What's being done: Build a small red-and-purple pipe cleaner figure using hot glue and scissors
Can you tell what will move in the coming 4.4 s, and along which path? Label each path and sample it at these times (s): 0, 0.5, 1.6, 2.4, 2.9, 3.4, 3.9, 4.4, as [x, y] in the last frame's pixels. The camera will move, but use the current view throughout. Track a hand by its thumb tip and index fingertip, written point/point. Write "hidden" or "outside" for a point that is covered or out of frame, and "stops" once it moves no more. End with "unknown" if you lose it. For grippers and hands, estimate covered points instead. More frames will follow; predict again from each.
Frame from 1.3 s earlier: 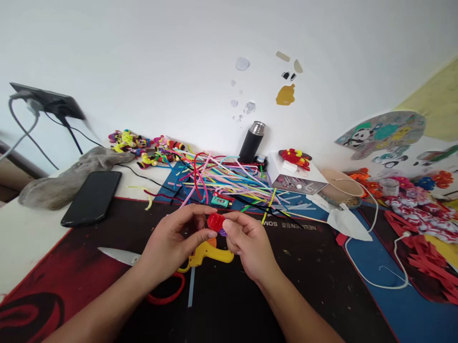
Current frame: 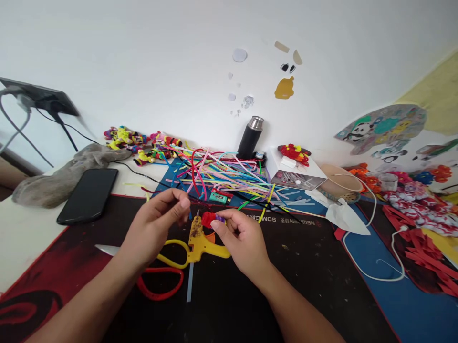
red-and-purple pipe cleaner figure: [212, 220] [223, 211] [216, 216] [216, 214] [223, 212] [221, 213] [219, 213] [217, 215]
right hand: [213, 221]/[213, 222] [228, 205]/[226, 214] [221, 210]/[222, 223] [218, 212]/[218, 217] [228, 207]/[227, 218] [226, 205]/[229, 223] [224, 208]/[223, 218] [221, 210]/[220, 218]

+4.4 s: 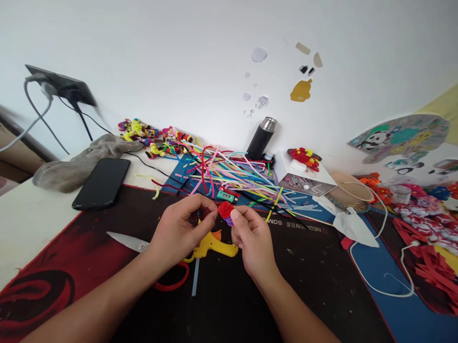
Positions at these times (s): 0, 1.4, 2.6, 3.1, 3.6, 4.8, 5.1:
left hand: [214, 213]/[215, 217] [228, 224]/[229, 204] [222, 220]/[227, 209] [222, 220]/[224, 209] [224, 219]/[224, 205] [222, 218]/[218, 208] [222, 215]/[220, 205]
right hand: [232, 209]/[229, 216] [236, 205]/[234, 221] [225, 220]/[226, 212] [224, 219]/[225, 207] [225, 220]/[226, 210] [224, 217]/[225, 210] [222, 217]/[221, 215]

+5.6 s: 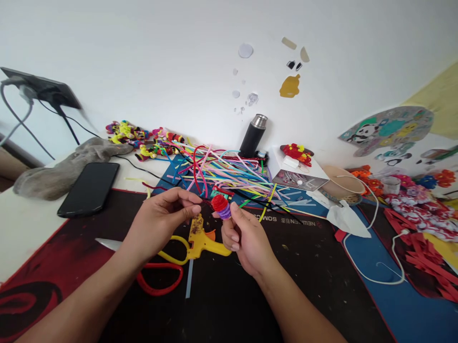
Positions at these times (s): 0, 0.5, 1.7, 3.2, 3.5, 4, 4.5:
red-and-purple pipe cleaner figure: [222, 207] [213, 212] [210, 215] [212, 210] [211, 211] [211, 210] [216, 210]
left hand: [205, 204]/[199, 201] [211, 214]/[214, 201] [215, 213]/[211, 207] [213, 220]/[215, 199] [212, 220]/[212, 202] [213, 219]/[213, 202] [204, 209]/[210, 197]
right hand: [230, 201]/[220, 221] [221, 207]/[221, 230] [214, 215]/[213, 232] [216, 213]/[216, 236] [215, 213]/[216, 236] [215, 213]/[214, 234] [221, 209]/[215, 229]

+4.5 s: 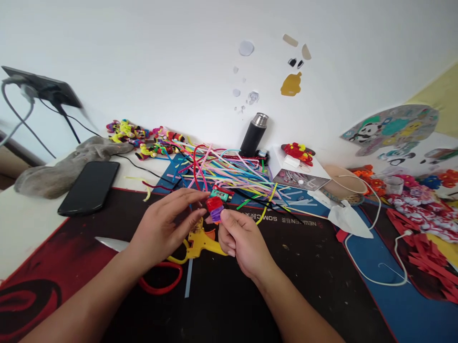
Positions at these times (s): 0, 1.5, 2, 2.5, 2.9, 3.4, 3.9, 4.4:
left hand: [203, 208]/[210, 196] [204, 212]/[210, 203] [203, 211]/[205, 209] [206, 211]/[208, 205] [207, 213]/[207, 206] [205, 211]/[206, 208] [216, 224]/[216, 198] [209, 220]/[214, 193]
right hand: [221, 208]/[214, 229] [213, 214]/[210, 229] [209, 215]/[208, 232] [210, 216]/[212, 232] [209, 218]/[216, 235] [209, 221]/[212, 234] [214, 215]/[212, 231] [221, 211]/[214, 213]

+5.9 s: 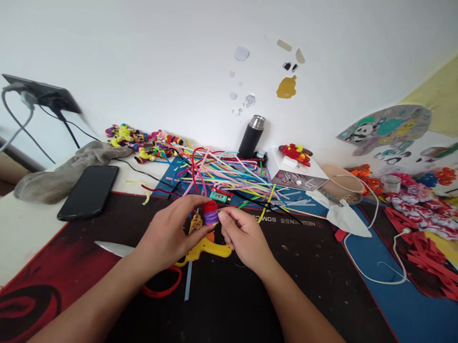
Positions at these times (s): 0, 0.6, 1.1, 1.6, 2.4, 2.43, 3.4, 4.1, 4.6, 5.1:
red-and-purple pipe cleaner figure: [210, 213] [214, 219] [215, 219] [215, 221] [208, 227] [209, 225] [212, 216] stops
left hand: [211, 222]/[210, 202] [205, 215]/[216, 209] [205, 219]/[218, 209] [205, 220]/[218, 209] [199, 215]/[211, 214] [199, 215]/[211, 214] [204, 216]/[214, 206] [204, 217]/[213, 207] [205, 217]/[215, 206] [206, 216]/[212, 208]
right hand: [218, 211]/[211, 218] [218, 212]/[213, 235] [218, 212]/[218, 235] [219, 213]/[213, 236] [213, 219]/[220, 242] [214, 218]/[219, 242] [218, 211]/[214, 235] [219, 209]/[212, 239] [218, 210]/[210, 237] [216, 211]/[216, 237]

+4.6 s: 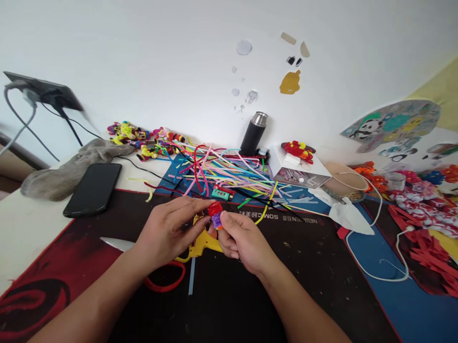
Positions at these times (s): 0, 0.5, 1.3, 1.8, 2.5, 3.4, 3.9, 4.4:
red-and-purple pipe cleaner figure: [216, 214] [215, 215] [217, 214] [216, 212] [213, 215] [217, 211] [209, 206] [214, 214]
left hand: [207, 216]/[217, 206] [207, 215]/[213, 208] [209, 219]/[219, 203] [209, 216]/[212, 204] [208, 215]/[208, 210] [217, 226]/[218, 201] [209, 219]/[213, 194] [214, 228]/[222, 199]
right hand: [220, 209]/[212, 236] [218, 211]/[217, 236] [214, 217]/[218, 230] [212, 217]/[211, 226] [209, 223]/[215, 230] [211, 217]/[211, 226] [220, 214]/[215, 217] [223, 212]/[220, 209]

